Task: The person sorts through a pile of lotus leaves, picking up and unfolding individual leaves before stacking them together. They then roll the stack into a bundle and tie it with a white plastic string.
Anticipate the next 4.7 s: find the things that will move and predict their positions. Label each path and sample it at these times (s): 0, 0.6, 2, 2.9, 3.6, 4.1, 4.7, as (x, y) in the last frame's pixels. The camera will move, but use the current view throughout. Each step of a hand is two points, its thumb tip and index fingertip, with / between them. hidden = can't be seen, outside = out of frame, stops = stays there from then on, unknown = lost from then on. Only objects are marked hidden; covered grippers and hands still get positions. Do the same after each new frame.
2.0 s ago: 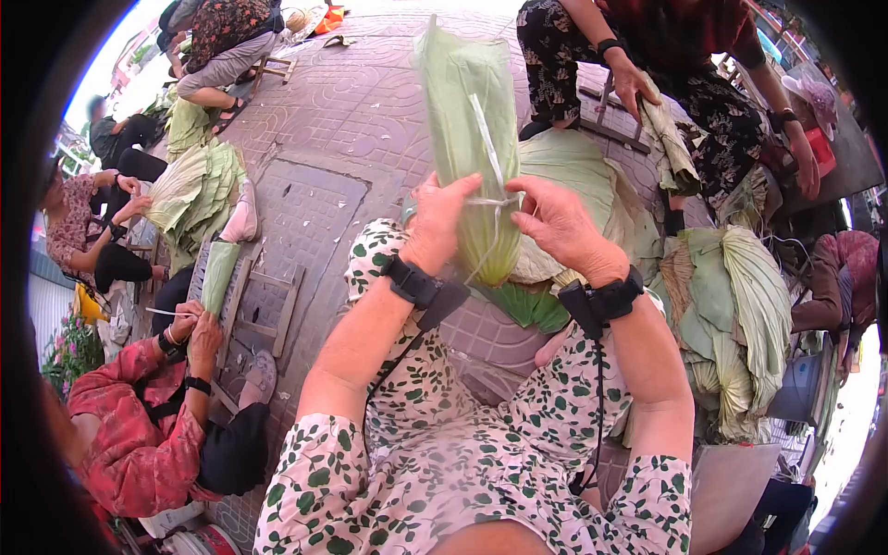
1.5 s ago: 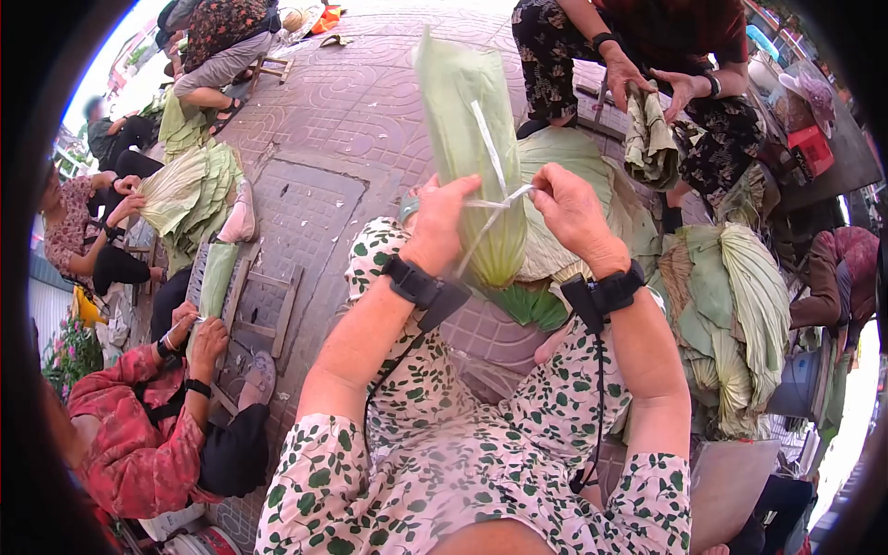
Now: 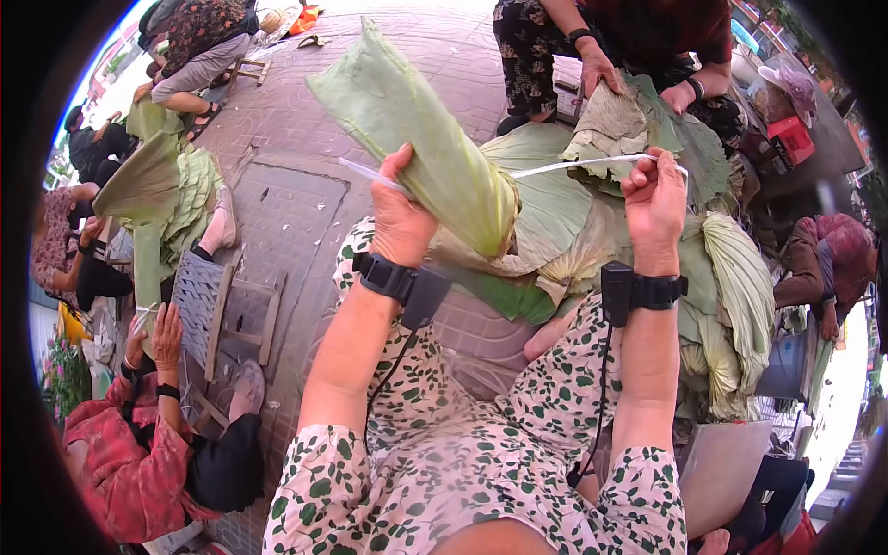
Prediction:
bundle of green lotus leaves: (420, 142) (424, 141) (451, 162) (452, 147) (474, 142) (476, 151) (493, 150)
white plastic string: (576, 164) (615, 204) (602, 438) hidden hidden hidden hidden
left hand: (405, 146)/(432, 131) (408, 145)/(432, 132) (437, 156)/(451, 150) (449, 154)/(476, 151) (496, 167)/(500, 164) (455, 156)/(482, 152) (462, 164)/(460, 156)
right hand: (667, 153)/(653, 151) (734, 211)/(724, 202) (612, 405)/(611, 404) (516, 178)/(499, 173) (499, 195)/(502, 169) (522, 178)/(523, 156) (536, 172)/(529, 150)

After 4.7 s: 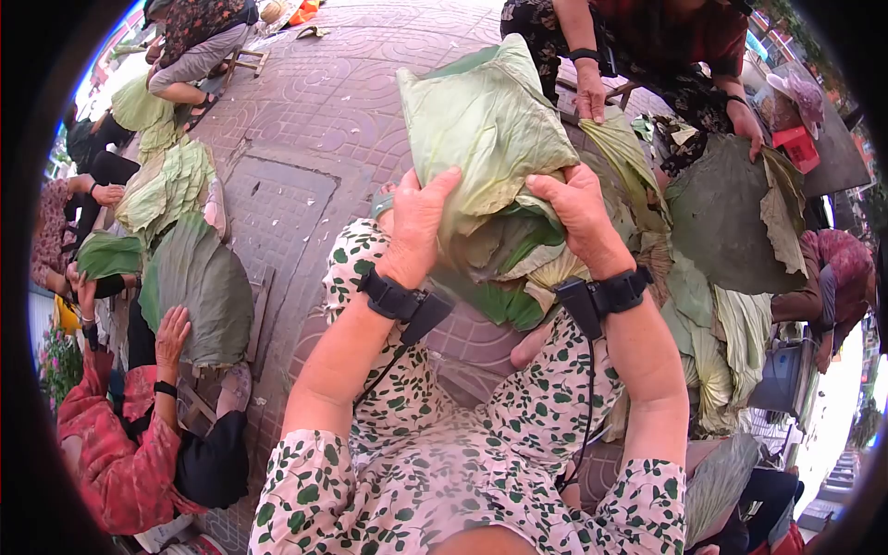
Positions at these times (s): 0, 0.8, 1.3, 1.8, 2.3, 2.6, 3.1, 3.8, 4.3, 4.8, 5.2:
left hand: (452, 169)/(451, 160) (500, 204)/(445, 152) (492, 205)/(453, 156) (470, 180)/(466, 161) (487, 191)/(477, 167) (468, 178)/(469, 161) (469, 177)/(473, 163) (472, 180)/(475, 169) (470, 179)/(473, 169) (425, 153)/(465, 145) (422, 149)/(471, 136)
right hand: (530, 181)/(524, 156) (521, 187)/(514, 160) (515, 190)/(508, 166) (517, 191)/(510, 167) (518, 194)/(512, 170) (517, 192)/(511, 168) (514, 197)/(514, 173) (513, 200)/(511, 171) (517, 201)/(516, 177) (571, 199)/(566, 170) (587, 221)/(583, 191)

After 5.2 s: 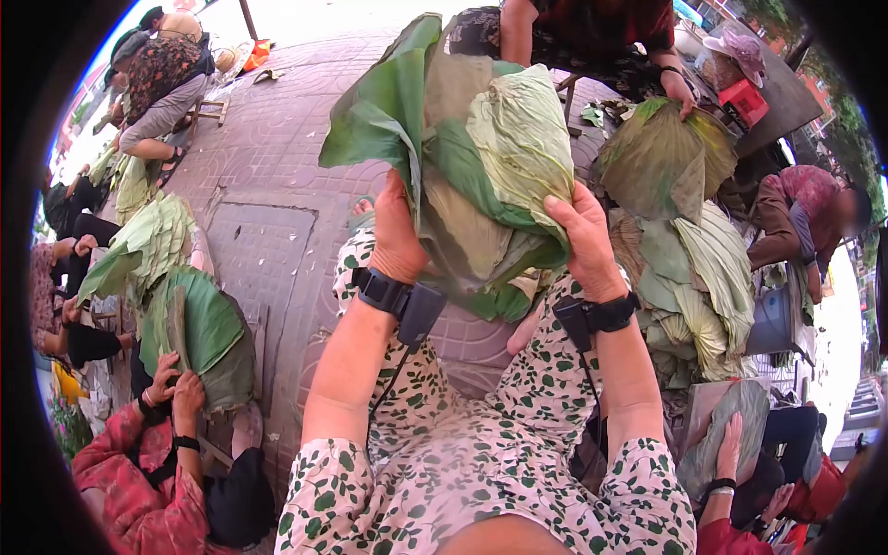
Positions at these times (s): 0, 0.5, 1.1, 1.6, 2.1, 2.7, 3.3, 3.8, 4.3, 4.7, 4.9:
bundle of green lotus leaves: (461, 160) (467, 163) (461, 164) (455, 162) (460, 164) (461, 170) (467, 173) (475, 179) (464, 174) (470, 177) (472, 179)
left hand: (399, 163)/(439, 146) (402, 167)/(443, 153) (416, 163)/(452, 154) (418, 167)/(453, 162) (428, 171)/(458, 168) (428, 175)/(458, 166) (430, 173)/(456, 167) (430, 173)/(452, 169) (420, 167)/(447, 159) (420, 170)/(445, 161) (425, 174)/(445, 162)
right hand: (550, 200)/(543, 176) (542, 200)/(546, 172) (515, 225)/(559, 164) (506, 240)/(527, 178) (521, 225)/(521, 205) (528, 220)/(526, 206) (534, 215)/(530, 202) (541, 210)/(539, 194) (510, 239)/(520, 191) (538, 207)/(538, 190) (538, 207)/(539, 190)

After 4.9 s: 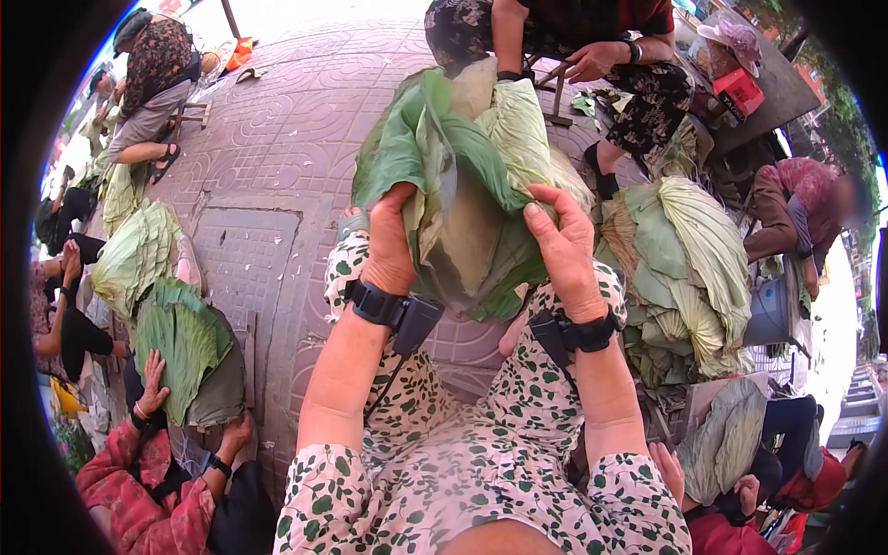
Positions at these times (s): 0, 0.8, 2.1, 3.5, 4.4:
bundle of green lotus leaves: (458, 183) (459, 182) (467, 189) (472, 190) (473, 195)
left hand: (408, 180)/(430, 166) (411, 181)/(432, 169) (419, 180)/(439, 170) (429, 181)/(450, 174) (438, 179)/(459, 173)

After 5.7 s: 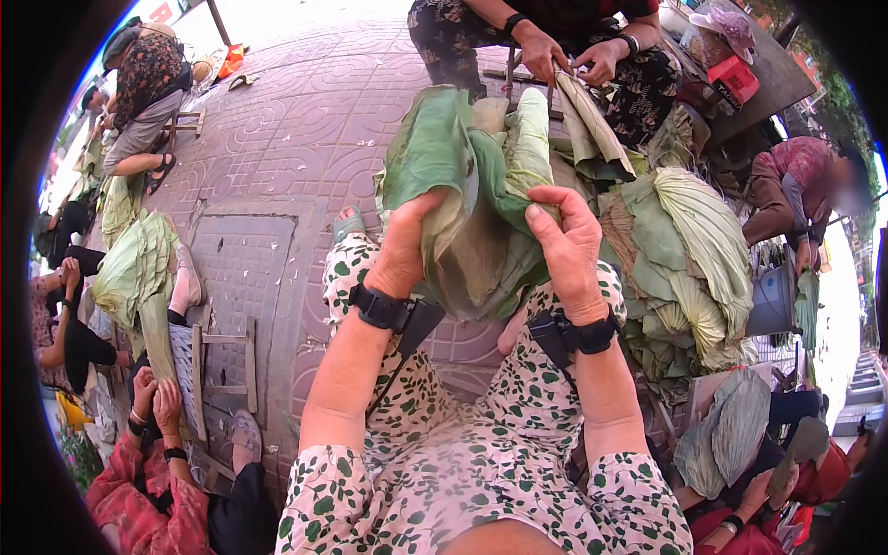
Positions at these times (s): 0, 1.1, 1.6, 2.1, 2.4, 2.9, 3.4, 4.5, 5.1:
bundle of green lotus leaves: (469, 197) (452, 187) (479, 187) (502, 184) (521, 181) (633, 215) (649, 194) (503, 209) (451, 199)
left hand: (437, 187)/(458, 181) (400, 180)/(437, 165) (395, 182)/(427, 169) (433, 182)/(447, 170) (453, 188)/(464, 177) (449, 211)/(464, 205) (426, 211)/(439, 203) (439, 209)/(450, 200) (449, 214)/(459, 207)
right hand: (531, 212)/(533, 195) (517, 206)/(531, 161) (573, 195)/(570, 156) (593, 191)/(588, 154) (620, 189)/(609, 157) (693, 230)/(681, 208) (664, 201)/(664, 181) (554, 289)/(562, 282) (554, 297)/(560, 274)

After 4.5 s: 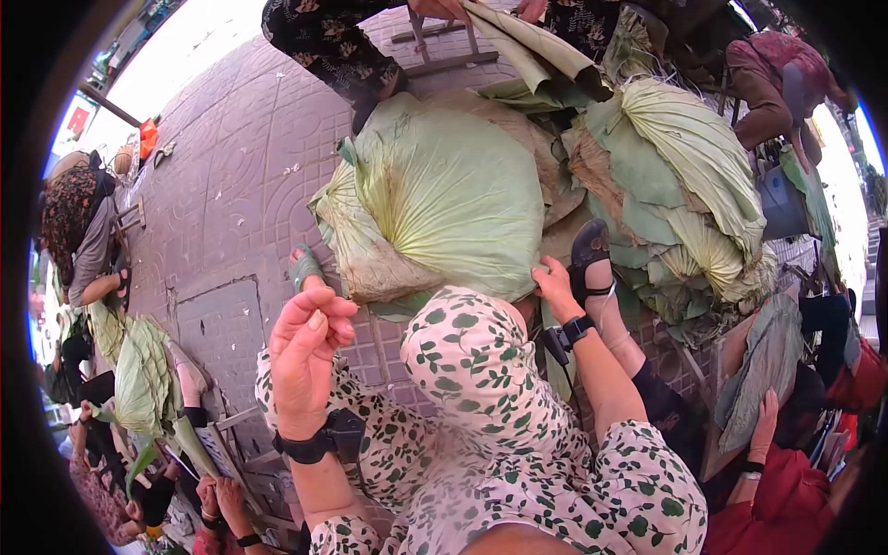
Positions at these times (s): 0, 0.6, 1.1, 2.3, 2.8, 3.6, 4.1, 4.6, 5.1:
bundle of green lotus leaves: (447, 197) (380, 214) stops
dried brown lotus leaf: (562, 233) (562, 233) (556, 236) (374, 226) (456, 216) (394, 282) stops
left hand: (315, 317)/(328, 291) (325, 323)/(340, 296) (326, 321)/(340, 293) (343, 346)/(349, 317) (370, 363)/(373, 327) (392, 347)/(385, 317) (399, 353)/(402, 329) stops
right hand: (533, 270)/(541, 256) (534, 282)/(535, 251) (535, 269)/(540, 255) (484, 182)/(473, 176) (526, 203)/(525, 202) (503, 332)/(496, 321) (502, 394)/(499, 339) (457, 417)/(454, 354) (466, 404)/(485, 320)

